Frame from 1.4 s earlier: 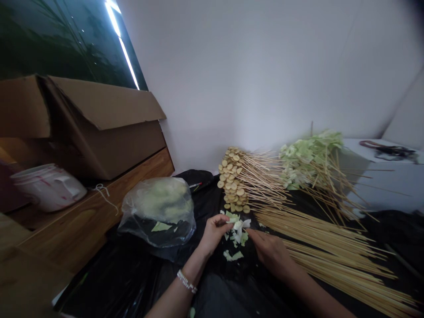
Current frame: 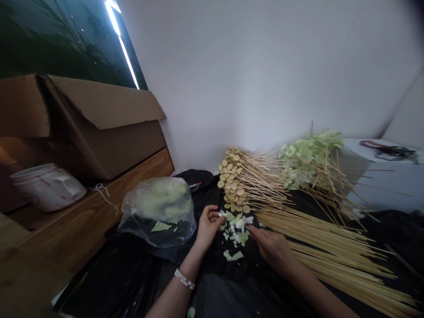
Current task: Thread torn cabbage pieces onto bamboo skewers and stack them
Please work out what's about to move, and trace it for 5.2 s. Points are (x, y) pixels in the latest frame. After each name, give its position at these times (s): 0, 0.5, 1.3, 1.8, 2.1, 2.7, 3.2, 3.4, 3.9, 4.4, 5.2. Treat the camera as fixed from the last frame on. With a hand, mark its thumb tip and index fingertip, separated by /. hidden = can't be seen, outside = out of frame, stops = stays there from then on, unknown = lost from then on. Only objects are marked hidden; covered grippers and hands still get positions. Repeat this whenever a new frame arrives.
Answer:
bamboo skewer with cabbage: (244, 223) (242, 224) (243, 225) (249, 215) (250, 215) (244, 222) (243, 223) (243, 223) (242, 224) (235, 218) (234, 217)
small white cabbage piece: (222, 215) (225, 217) (231, 218) hidden hidden hidden hidden hidden hidden hidden hidden
small cabbage piece: (242, 238) (242, 238) (242, 238) (242, 238) (241, 238) (227, 216) (233, 217) (232, 216) (235, 219) hidden hidden
left hand: (226, 217)/(219, 209) (230, 220)/(227, 217) (233, 222)/(232, 219) (233, 221)/(234, 213) (241, 247)/(247, 235) (228, 217)/(228, 215) (231, 220)/(232, 216) (230, 220)/(232, 215) (233, 223)/(235, 220) (228, 215)/(226, 207) (226, 214)/(224, 209)
right hand: (258, 238)/(248, 228) (257, 241)/(245, 231) (258, 241)/(246, 231) (263, 234)/(252, 222) (265, 232)/(253, 221) (259, 237)/(248, 228) (258, 238)/(247, 229) (258, 238)/(247, 229) (258, 239)/(247, 230) (251, 237)/(244, 233) (250, 234)/(243, 238)

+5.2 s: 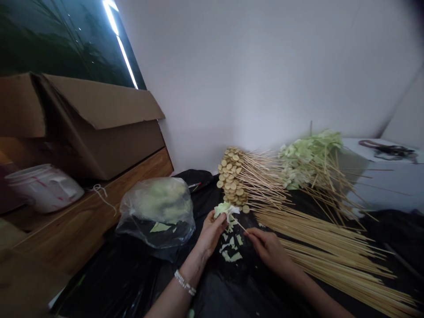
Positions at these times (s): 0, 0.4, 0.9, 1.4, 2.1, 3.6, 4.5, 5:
bamboo skewer with cabbage: (233, 217) (232, 217) (232, 220) (232, 220) (233, 221) (234, 221) (243, 212) (243, 211)
left hand: (225, 214)/(223, 210) (227, 218)/(225, 213) (229, 220)/(230, 213) (225, 216)/(231, 211) (222, 215)/(226, 210) (220, 210)/(222, 209) (232, 229)/(234, 219) (222, 221)/(226, 219)
right hand: (249, 235)/(242, 239) (247, 236)/(242, 241) (247, 239)/(243, 246) (247, 238)/(242, 243) (247, 238)/(242, 245) (249, 238)/(242, 243) (256, 230)/(249, 226) (257, 229)/(250, 225)

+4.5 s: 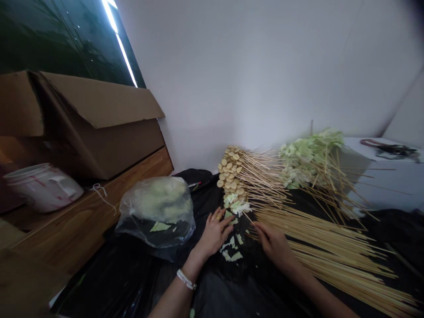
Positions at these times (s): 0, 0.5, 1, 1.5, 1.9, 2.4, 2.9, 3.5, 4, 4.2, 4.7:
bamboo skewer with cabbage: (243, 211) (244, 210) (244, 211) (245, 210) (244, 210) (243, 211) (233, 223) (234, 223) (234, 223) (235, 222) (235, 219)
pale green cabbage piece: (237, 256) (237, 256) (237, 256) (237, 256) (235, 253) (220, 217) (213, 207) (218, 210) (223, 212) (225, 213) (226, 210)
left hand: (233, 228)/(234, 219) (222, 221)/(227, 218) (229, 227)/(234, 228) (234, 243)/(238, 244) (236, 263)/(239, 253) (221, 219)/(221, 218) (214, 209)/(212, 207) (217, 212)/(218, 210) (218, 214)/(222, 210) (219, 214)/(224, 211) (222, 214)/(222, 203)
right hand: (257, 229)/(249, 226) (258, 229)/(251, 225) (257, 229)/(250, 225) (258, 228)/(251, 224) (258, 228)/(251, 225) (257, 229)/(249, 226) (250, 238)/(241, 239) (249, 238)/(241, 239) (250, 236)/(244, 243) (250, 237)/(243, 238) (251, 235)/(245, 238)

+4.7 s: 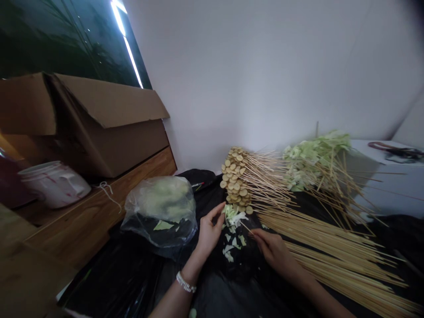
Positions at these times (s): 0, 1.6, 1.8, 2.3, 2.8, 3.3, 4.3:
bamboo skewer with cabbage: (238, 220) (327, 128) (321, 143) (320, 143) hidden hidden hidden
bare bamboo skewer: hidden hidden hidden hidden hidden (281, 230) (252, 228)
left hand: (225, 214)/(226, 204) (220, 209)/(222, 211) (220, 208)/(221, 211) (221, 209)/(222, 212) (222, 210)/(223, 212) (221, 210)/(222, 212) (240, 211)/(242, 216)
right hand: (254, 236)/(248, 239) (342, 153)/(338, 143) (332, 159)/(326, 152) (329, 159)/(326, 156) (300, 186)/(303, 184) (295, 244)/(288, 244) (259, 233)/(257, 234)

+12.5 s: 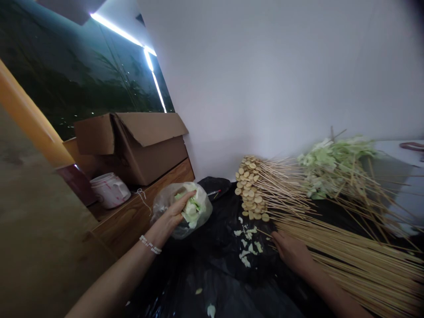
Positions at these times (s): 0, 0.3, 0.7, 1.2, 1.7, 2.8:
clear plastic bag of cabbage: (182, 208) (183, 213) (178, 218) stops
handful of torn cabbage: (191, 208) (188, 221) (155, 239) (206, 214) (243, 226) (236, 228)
left hand: (198, 195)/(202, 195) (192, 206)/(192, 203) (149, 227)/(153, 218) (219, 213)/(190, 196) (238, 216)/(238, 208) (250, 241)/(251, 228)

